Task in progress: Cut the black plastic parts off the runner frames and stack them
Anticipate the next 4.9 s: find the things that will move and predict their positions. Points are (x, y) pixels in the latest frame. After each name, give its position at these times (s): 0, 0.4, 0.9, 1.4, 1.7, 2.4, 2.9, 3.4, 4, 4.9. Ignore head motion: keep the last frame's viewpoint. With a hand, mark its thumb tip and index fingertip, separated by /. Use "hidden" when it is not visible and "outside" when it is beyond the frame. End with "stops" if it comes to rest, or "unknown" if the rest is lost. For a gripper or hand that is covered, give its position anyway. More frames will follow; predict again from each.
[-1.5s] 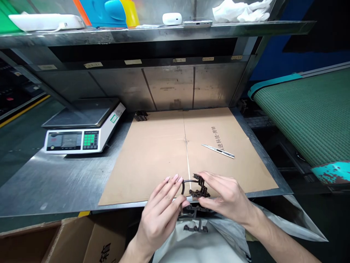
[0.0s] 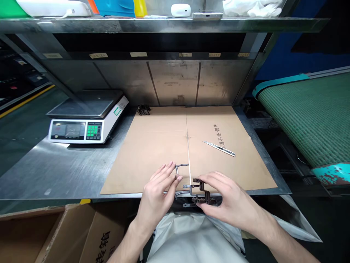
black plastic runner frame: (178, 175) (188, 168) (188, 168) (185, 173) (184, 175) (186, 171) (184, 178) (286, 214) hidden hidden
bunch of black plastic parts: (203, 192) (201, 192) (199, 192) (199, 200) (199, 201) (202, 196) (219, 191) outside (234, 202) hidden
left hand: (178, 179)/(180, 181) (187, 177)/(192, 174) (187, 175)/(192, 173) (184, 181)/(189, 179) (183, 182)/(186, 183) (186, 180)/(190, 175) (182, 189)/(184, 180) (296, 219)/(294, 217) (239, 213)/(232, 200) unknown
right hand: (206, 201)/(196, 181) (205, 200)/(194, 184) (202, 199)/(192, 183) (207, 208)/(192, 192) (207, 210)/(192, 193) (205, 203)/(195, 190) (219, 197)/(219, 177) outside (235, 212)/(241, 195) unknown

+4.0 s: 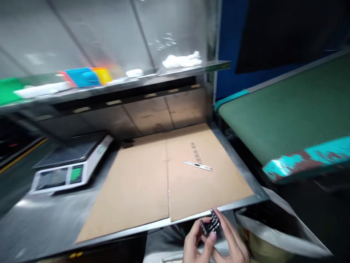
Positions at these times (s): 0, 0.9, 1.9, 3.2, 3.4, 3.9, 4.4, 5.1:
bunch of black plastic parts: (211, 224) outside outside (123, 139) (123, 142) (126, 145) (122, 145) (120, 146)
left hand: (213, 235)/(211, 222) outside unknown
right hand: (214, 236)/(216, 213) (43, 137)/(53, 96) outside/(22, 108) (123, 144)/(125, 137) (120, 143)/(123, 140) (125, 146)/(127, 142) (125, 153)/(124, 141) (131, 153)/(139, 153)

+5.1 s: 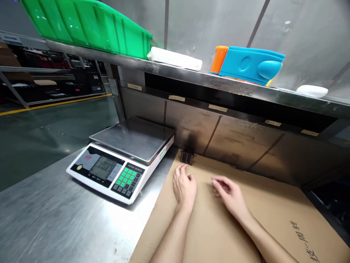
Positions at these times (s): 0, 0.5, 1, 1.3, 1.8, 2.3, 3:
right hand: (213, 182)/(212, 182) (195, 167)/(192, 161) (192, 166)/(189, 159) (192, 166)/(189, 159) (192, 167)/(189, 160) stops

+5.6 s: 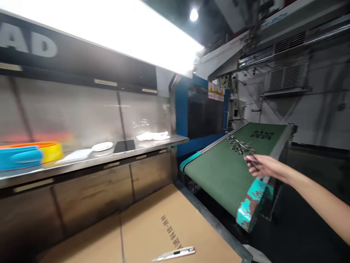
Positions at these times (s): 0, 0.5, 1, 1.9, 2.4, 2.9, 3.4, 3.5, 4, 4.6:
silver utility knife: (175, 254) (175, 254) outside outside outside outside outside outside outside outside
black runner frame with parts: (242, 149) outside outside outside hidden hidden hidden hidden hidden hidden
right hand: (247, 156)/(244, 162) outside outside/(173, 254) outside outside outside unknown

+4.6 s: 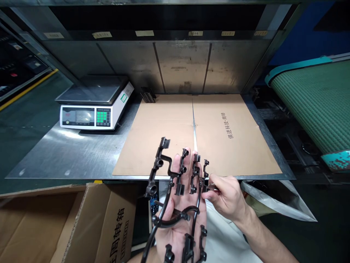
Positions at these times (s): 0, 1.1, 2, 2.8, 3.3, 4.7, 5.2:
silver utility knife: (212, 188) (212, 188) (229, 176) (234, 154) (229, 155) (233, 157) (231, 142)
black runner frame with parts: (176, 218) (174, 215) (161, 200) (163, 177) (169, 181) (177, 172) (187, 156)
left hand: (169, 194)/(172, 161) (168, 190)/(174, 156) (158, 178)/(161, 150) (169, 166)/(168, 146) (167, 171)/(174, 148) (174, 167)/(184, 143) (189, 156)/(192, 143)
right hand: (204, 196)/(218, 198) (202, 195)/(217, 198) (215, 176)/(221, 192) (226, 155)/(230, 156) (226, 159)/(229, 149) (228, 158)/(229, 149) (223, 145)/(218, 141)

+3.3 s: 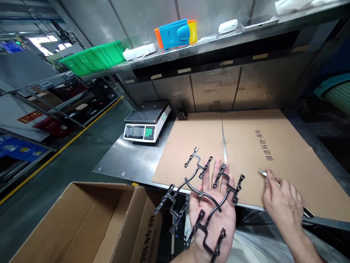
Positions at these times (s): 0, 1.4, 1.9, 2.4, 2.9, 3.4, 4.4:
silver utility knife: (271, 178) (276, 181) (271, 163) (274, 165) stops
black runner frame with parts: (201, 195) (207, 189) (218, 174) (215, 175) (225, 181) (223, 183) (220, 187)
left hand: (203, 185)/(210, 164) (209, 182)/(217, 160) (221, 173)/(224, 160) (213, 180)/(220, 182) (225, 187)/(234, 188) (219, 189)/(227, 190) (220, 193)/(226, 192)
right hand: (266, 183)/(269, 171) (269, 182)/(270, 171) (262, 166)/(254, 159) (255, 190)/(247, 179) (242, 212)/(233, 188) (241, 219)/(232, 192) (242, 216)/(233, 192)

